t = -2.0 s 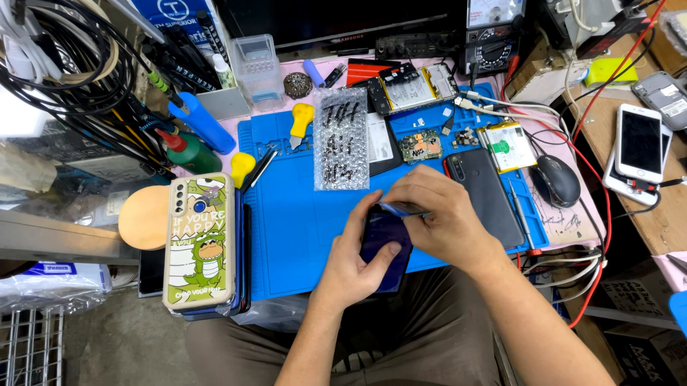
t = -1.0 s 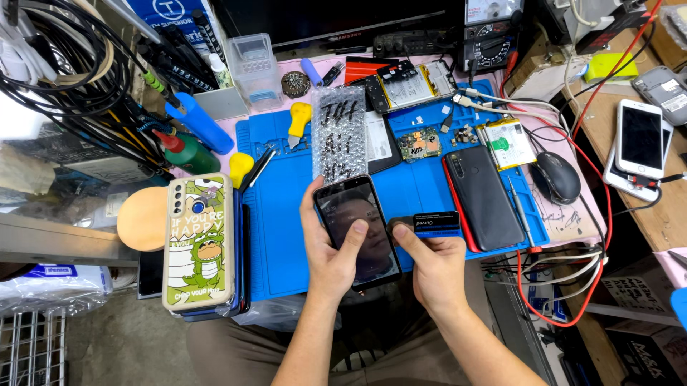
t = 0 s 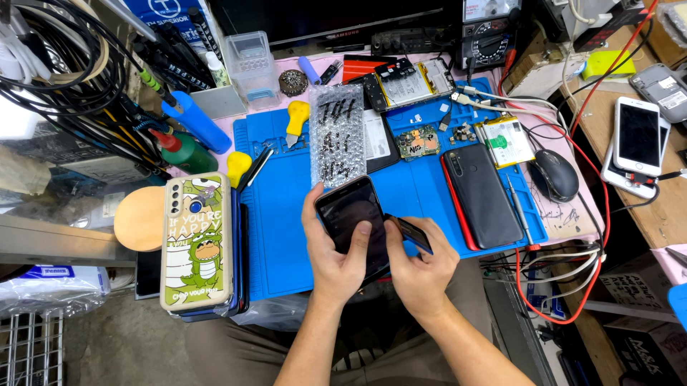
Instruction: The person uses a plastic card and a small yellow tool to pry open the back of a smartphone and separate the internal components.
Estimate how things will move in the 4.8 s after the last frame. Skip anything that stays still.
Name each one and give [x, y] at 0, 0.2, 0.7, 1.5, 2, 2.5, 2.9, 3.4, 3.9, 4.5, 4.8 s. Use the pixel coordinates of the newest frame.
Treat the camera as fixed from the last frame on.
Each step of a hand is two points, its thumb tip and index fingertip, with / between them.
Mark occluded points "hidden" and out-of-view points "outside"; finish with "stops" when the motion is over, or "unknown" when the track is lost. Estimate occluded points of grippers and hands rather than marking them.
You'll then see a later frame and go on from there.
black smartphone body: [356, 229] [357, 228] [358, 229] [361, 230] [366, 228] [372, 223] [379, 221] [372, 226] [371, 240] [377, 252] [377, 246]
black and blue pry card: [411, 233] [411, 224] [402, 192] [390, 179] [411, 179] [415, 173] [424, 198] [414, 220] [453, 219] [434, 270] [436, 257]
left hand: [367, 223]/[320, 185] [366, 223]/[323, 184] [365, 224]/[322, 185] [368, 224]/[325, 185] [377, 234]/[341, 186] [397, 232]/[371, 183] [401, 233]/[379, 202] [396, 231]/[390, 214] [401, 247]/[388, 231] [395, 260]/[383, 244] [396, 254]/[384, 240]
right hand: [391, 223]/[398, 218] [390, 220]/[394, 213] [389, 206]/[396, 211] [389, 200]/[393, 202] [400, 197]/[414, 201] [410, 199]/[412, 190] [419, 210]/[415, 199] [414, 216]/[412, 208] [420, 241]/[423, 227] [404, 264]/[415, 252] [418, 264]/[417, 247]

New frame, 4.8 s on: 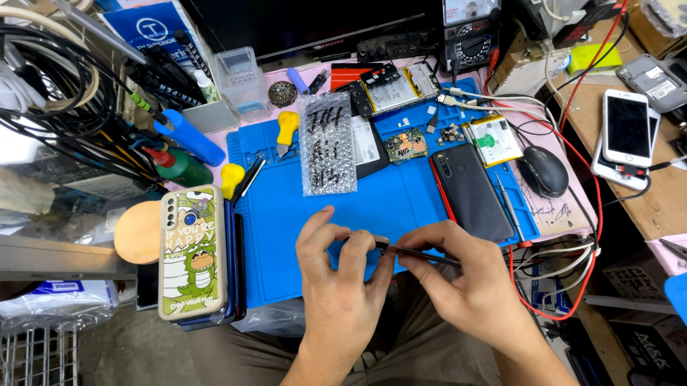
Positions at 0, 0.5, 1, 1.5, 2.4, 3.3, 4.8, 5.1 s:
black smartphone body: [367, 247] [357, 244] [360, 241] [353, 236] [355, 233] [357, 239] [355, 248] [355, 257]
black and blue pry card: [424, 255] [410, 232] [398, 223] [414, 224] [412, 255] [416, 253] [384, 220] [384, 220]
left hand: [386, 253]/[372, 241] [396, 243]/[311, 223] [396, 246]/[339, 227] [391, 245]/[365, 218] [388, 239]/[374, 219] [392, 250]/[358, 226] [344, 283]/[346, 249] [327, 266]/[327, 236]
right hand: [407, 262]/[406, 246] [402, 239]/[396, 226] [396, 234]/[389, 221] [401, 236]/[400, 217] [396, 254]/[400, 242] [401, 256]/[404, 244] [378, 256]/[383, 246] [384, 261]/[389, 253]

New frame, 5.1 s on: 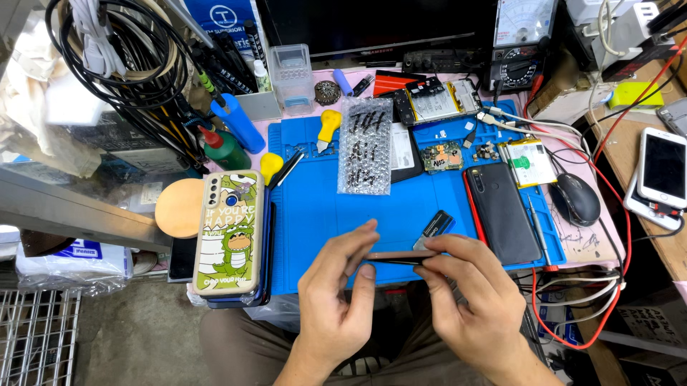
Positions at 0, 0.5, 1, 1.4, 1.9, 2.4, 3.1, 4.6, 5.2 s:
black smartphone body: [397, 258] [414, 244] [412, 240] [413, 242] [408, 243] [414, 244] [416, 242] [406, 252] [411, 242]
small yellow pry tool: [270, 167] [270, 167] [293, 175] [321, 185] [380, 205] [415, 220] [392, 210] [345, 233] [388, 229]
left hand: [368, 264]/[373, 234] [370, 246]/[374, 225] [291, 141]/[290, 140] [289, 148]/[280, 142] [392, 219]/[396, 180] [401, 241]/[425, 194] [382, 245]/[428, 186] [348, 234]/[348, 203] [389, 239]/[393, 194]
right hand: [424, 266]/[432, 259] [437, 247]/[453, 243] [437, 233]/[450, 225] [436, 236]/[446, 228] [433, 239]/[443, 231] [435, 238]/[444, 229] [442, 238]/[442, 231] [441, 225]/[442, 222] [443, 229]/[444, 227]

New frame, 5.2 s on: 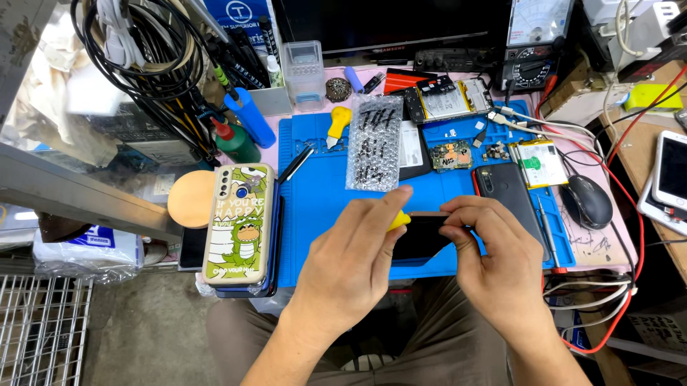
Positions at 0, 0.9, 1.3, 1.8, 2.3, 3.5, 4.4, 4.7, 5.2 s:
black smartphone body: [420, 236] [408, 238] [406, 236] [406, 240] [412, 238] [395, 292] [406, 264] [411, 247] [393, 247]
black phone screen panel: hidden hidden hidden hidden hidden [389, 301] [380, 305] [384, 301] [382, 275]
small yellow pry tool: [398, 221] [370, 238] [364, 253] [320, 203] [321, 197] stops
left hand: [399, 231]/[403, 186] [369, 252]/[376, 210] [365, 264]/[370, 230] [325, 211]/[317, 186] [440, 275]/[409, 215] [418, 306]/[387, 269] [409, 313]/[383, 268] [410, 314]/[374, 274] [371, 284]/[372, 267]
right hand: [452, 224]/[453, 222] [438, 221]/[440, 222] [437, 224]/[440, 223] [432, 230]/[434, 223] [469, 252]/[436, 222] [436, 311]/[425, 283] [452, 278]/[446, 257] [458, 245]/[458, 220] [430, 245]/[431, 218]

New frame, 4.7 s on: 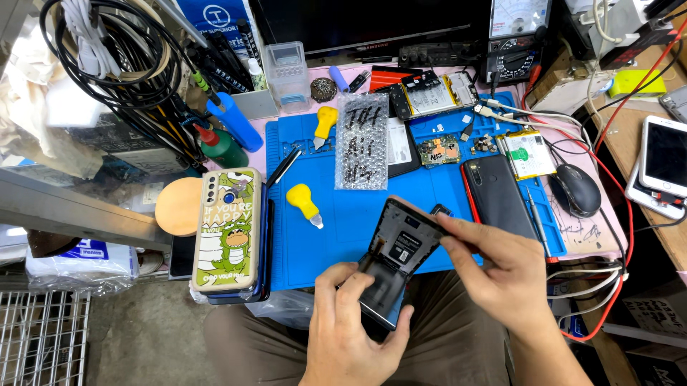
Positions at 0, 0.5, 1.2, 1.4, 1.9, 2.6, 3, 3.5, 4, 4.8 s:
black smartphone body: [401, 244] [383, 246] [373, 209] [370, 212] [376, 211] [378, 211] [379, 212] [377, 221] [366, 238] [373, 229]
black phone screen panel: [377, 300] [373, 275] [373, 219] [371, 224] [376, 222] [378, 222] [379, 223] [378, 225] [366, 238] [376, 228]
black and blue pry card: [440, 211] [440, 211] [440, 211] [440, 211] [440, 211] [440, 211] [440, 211] [435, 220] [432, 225] [444, 199]
left hand: [403, 312]/[365, 274] [363, 284]/[362, 267] [345, 222]/[347, 205] [341, 224]/[344, 206] [348, 218]/[351, 201] [349, 220]/[352, 203] [353, 219]/[356, 205] [349, 209]/[348, 206] [330, 222]/[337, 220] [344, 223]/[353, 222]
right hand: [448, 241]/[447, 216] [420, 242]/[420, 215] [412, 231]/[410, 204] [410, 233]/[408, 207] [413, 229]/[408, 198] [413, 232]/[413, 201] [415, 233]/[413, 201] [415, 231]/[408, 197] [423, 254]/[420, 234] [379, 270]/[405, 207]

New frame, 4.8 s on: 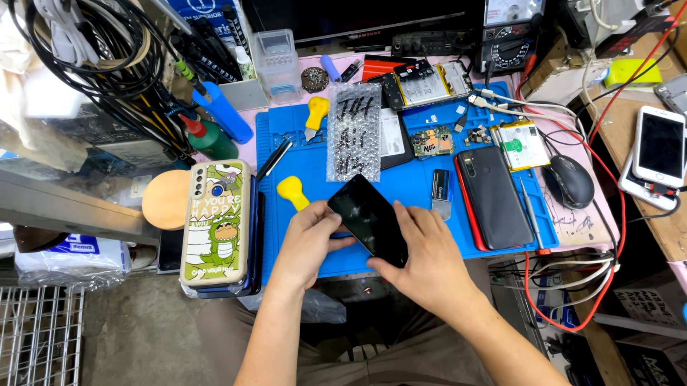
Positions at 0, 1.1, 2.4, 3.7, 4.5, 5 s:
black smartphone body: [367, 222] [352, 209] [371, 231] [361, 232] [360, 252] [365, 253]
black phone screen panel: [370, 221] [387, 215] [384, 196] [377, 200] [376, 215] [391, 222]
left hand: [338, 216]/[347, 215] [359, 231]/[321, 176] [360, 217]/[341, 193] [345, 206]/[332, 190] [335, 263]/[320, 229] [353, 286]/[359, 219]
right hand: [373, 264]/[400, 200] [378, 262]/[405, 198] [370, 240]/[397, 178] [360, 240]/[392, 183] [380, 266]/[378, 193] [390, 267]/[411, 192]

